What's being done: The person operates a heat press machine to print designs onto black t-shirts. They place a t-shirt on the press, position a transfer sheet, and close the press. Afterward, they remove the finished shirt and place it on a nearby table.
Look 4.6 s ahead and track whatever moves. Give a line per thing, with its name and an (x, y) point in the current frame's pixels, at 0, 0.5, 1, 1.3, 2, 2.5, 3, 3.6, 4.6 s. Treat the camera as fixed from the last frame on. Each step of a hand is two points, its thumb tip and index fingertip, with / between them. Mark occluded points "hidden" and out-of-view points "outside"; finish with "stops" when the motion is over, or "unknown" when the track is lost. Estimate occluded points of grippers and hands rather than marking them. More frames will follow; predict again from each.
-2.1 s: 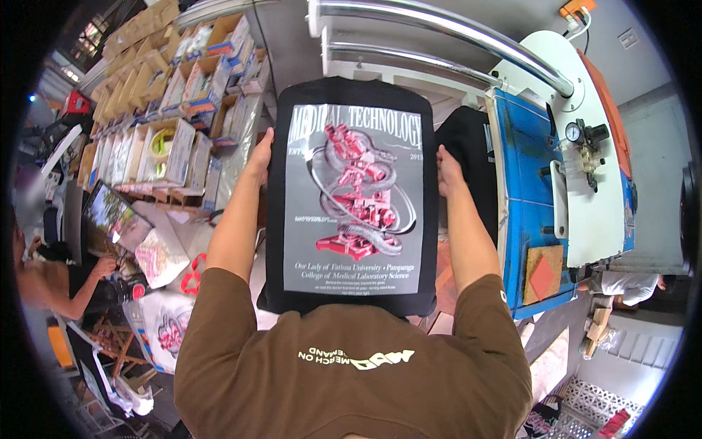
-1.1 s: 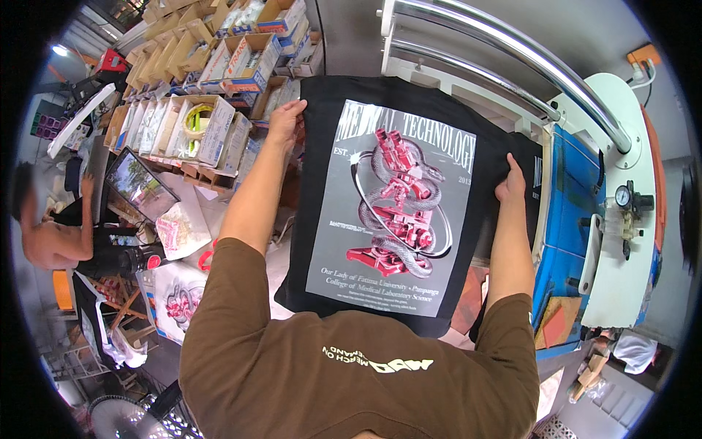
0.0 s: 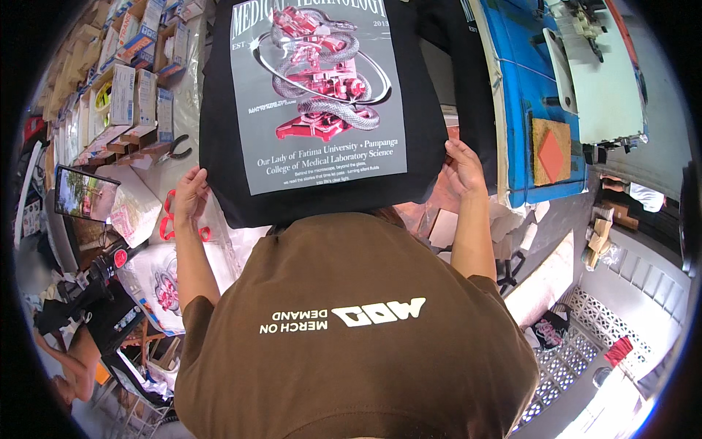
black t-shirt with transfer sheet: (324, 93) (310, 97) (310, 90) (316, 85) (314, 95) (314, 95) (317, 94) (312, 101) (315, 88)
left hand: (200, 171)/(205, 165) (204, 172)/(207, 166) (206, 169)/(209, 165) (201, 173)/(205, 168) (256, 172)/(249, 160) (247, 167)/(238, 155) (205, 168)/(214, 161) (201, 176)/(205, 171) (192, 62)/(213, 54)
right hand: (447, 143)/(440, 138) (447, 144)/(439, 137) (445, 143)/(441, 138) (443, 142)/(438, 140) (394, 156)/(402, 139) (401, 151)/(412, 135) (446, 134)/(441, 127) (455, 139)/(453, 136) (421, 26)/(404, 26)

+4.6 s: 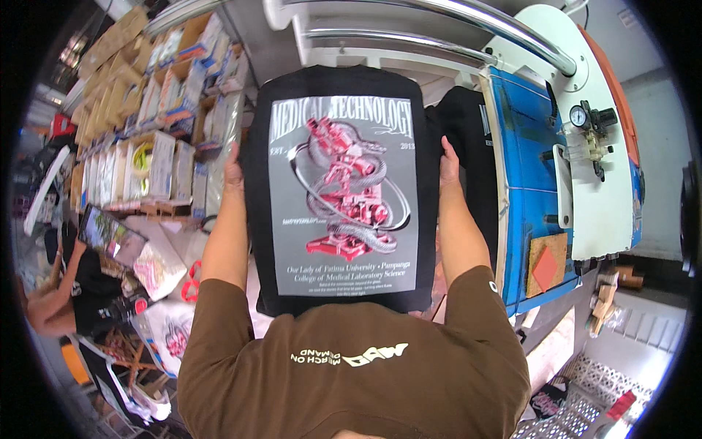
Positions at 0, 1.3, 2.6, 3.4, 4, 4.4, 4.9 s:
blue and white heat press head: (551, 176) (551, 176) (551, 176) (549, 180) (485, 183) (379, 225) (338, 240)
left hand: (231, 142)/(252, 138) (285, 229)/(283, 212) (346, 296)/(349, 289) (354, 290)/(353, 282) (265, 310)/(264, 304) (255, 336)/(253, 330) (325, 359)/(322, 354)
right hand: (444, 139)/(429, 136) (401, 226)/(412, 204) (397, 217)/(411, 197) (580, 242)/(581, 248) (515, 269)/(548, 264) (381, 291)/(466, 290) (317, 300)/(359, 285)

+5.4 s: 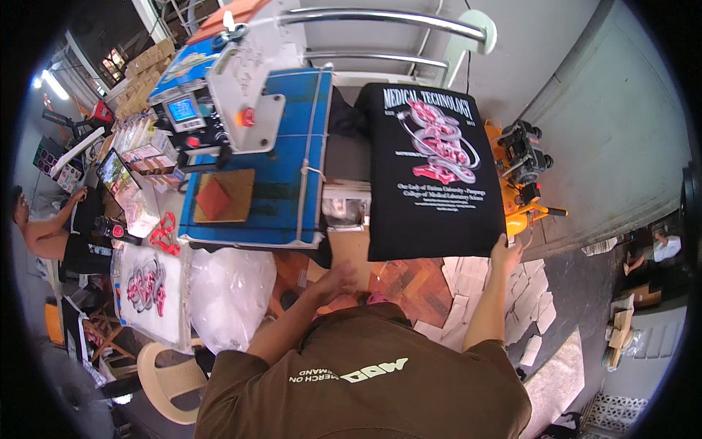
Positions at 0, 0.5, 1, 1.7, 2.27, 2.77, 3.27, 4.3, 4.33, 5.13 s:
black printed t-shirt: (433, 165) (442, 166) outside outside outside outside stops
left hand: (345, 264)/(355, 268) (326, 224)/(336, 210) outside outside (506, 437)/(510, 435) outside outside outside stops
right hand: (506, 236)/(515, 239) (555, 194)/(551, 173) unknown

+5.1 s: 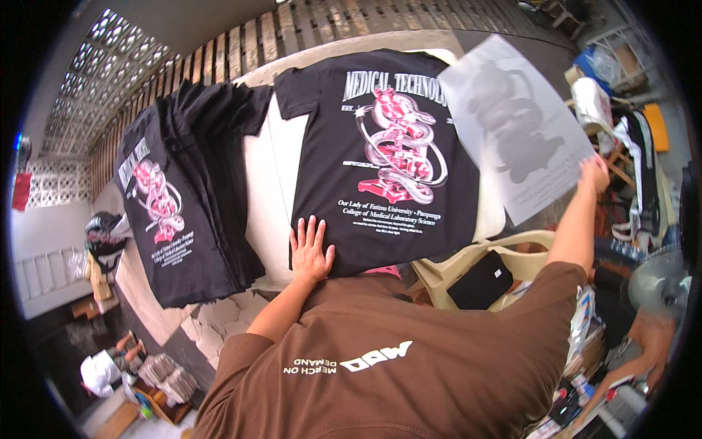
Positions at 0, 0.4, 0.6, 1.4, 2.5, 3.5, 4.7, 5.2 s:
black printed t-shirt with chest logo: (386, 159) (386, 159) (386, 159) (386, 159) (386, 159) (470, 361) (391, 386) (396, 393)
large translucent transfer film: (516, 126) (564, 312) (456, 405) (481, 367) hidden hidden hidden hidden
left hand: (332, 248)/(321, 222) (343, 241)/(339, 214) (387, 217)/(397, 192) (370, 240)/(372, 213) (330, 197)/(319, 185) (388, 378)/(391, 381) (547, 410)/(550, 405) (553, 406)/(556, 398)
right hand: (588, 158)/(592, 154) (522, 374)/(526, 370) (411, 427)/(413, 423) (472, 382)/(472, 377) (459, 386)/(459, 389) (438, 410)/(440, 394) (341, 412)/(338, 407) (362, 413)/(356, 408)

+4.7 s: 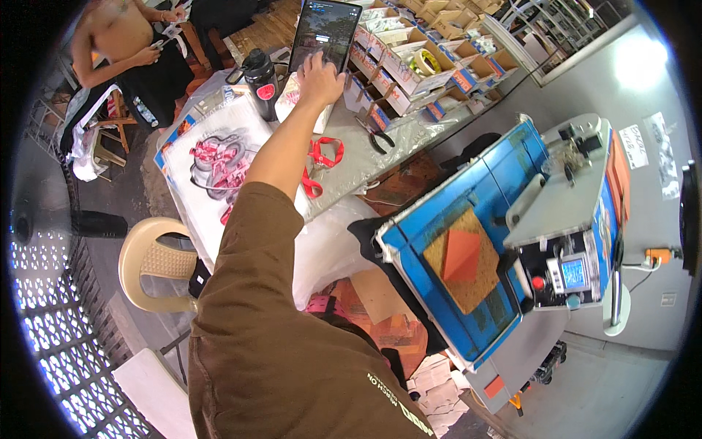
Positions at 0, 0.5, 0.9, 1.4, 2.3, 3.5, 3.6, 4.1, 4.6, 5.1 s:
black printed t-shirt with chest logo: (367, 340) (376, 332) (388, 341) (388, 327) (436, 414) (572, 400) (564, 371) (522, 338) (534, 344) (534, 344)
small transfer film strip: hidden hidden hidden hidden hidden (565, 404) (569, 365) (549, 324) (550, 345) (549, 364)
left hand: (342, 77)/(333, 75) (339, 62)/(327, 64) (333, 78)/(322, 79) (325, 128)/(320, 132) (398, 405)/(407, 398) (610, 315)/(611, 306) (602, 277)/(602, 268) (557, 254)/(556, 242) (584, 308)/(589, 303) (605, 203)/(603, 180)
right hand: (410, 386)/(407, 386) (406, 367)/(406, 368) (404, 372)/(406, 372) (409, 353)/(415, 351) (467, 436)/(469, 430) (597, 401)/(598, 398) (599, 364)/(600, 362) (571, 325)/(572, 324) (553, 327)/(555, 320) (554, 367)/(557, 365)

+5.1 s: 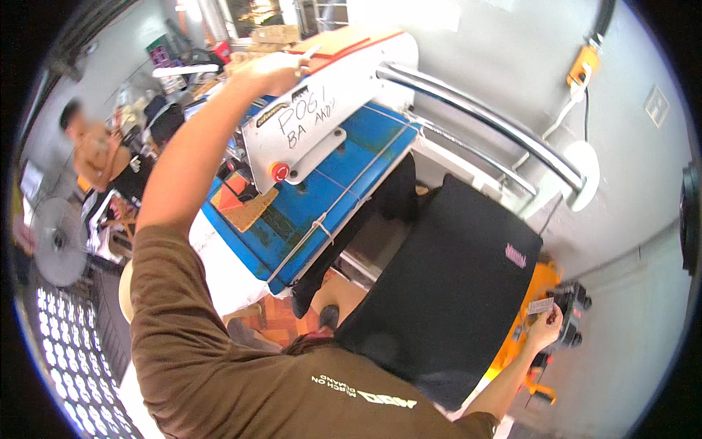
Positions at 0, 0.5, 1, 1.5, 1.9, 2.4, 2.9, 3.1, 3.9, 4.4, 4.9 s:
black t-shirt with transfer sheet: (351, 236) (351, 236) (351, 236) (351, 236) (351, 236) (351, 236) (351, 236) (275, 192) (287, 189) (262, 195) (291, 199)
blue and white heat press head: (307, 165) (307, 165) (307, 165) (301, 167) (301, 161) (329, 185) (386, 206) (415, 218) (493, 260) (465, 264) (427, 274)
small transfer film strip: (541, 306) (284, 280) hidden hidden hidden hidden hidden hidden hidden hidden hidden
left hand: (305, 75)/(307, 66) (260, 289)/(282, 258) (217, 284)/(220, 283) (251, 293)/(240, 292) (246, 304)/(244, 302) (231, 309)/(229, 305) (224, 241)/(227, 236) (230, 216)/(232, 210) (242, 214)/(244, 221) (224, 213)/(224, 218) (203, 185)/(211, 185)
right hand: (550, 306)/(555, 301) (303, 294)/(300, 281) (230, 276)/(225, 266) (235, 192)/(239, 171) (242, 188)/(254, 175) (269, 215)/(284, 202) (348, 242)/(398, 254) (390, 240)/(449, 269) (503, 297)/(558, 330) (482, 295)/(542, 331) (330, 302)/(333, 295)

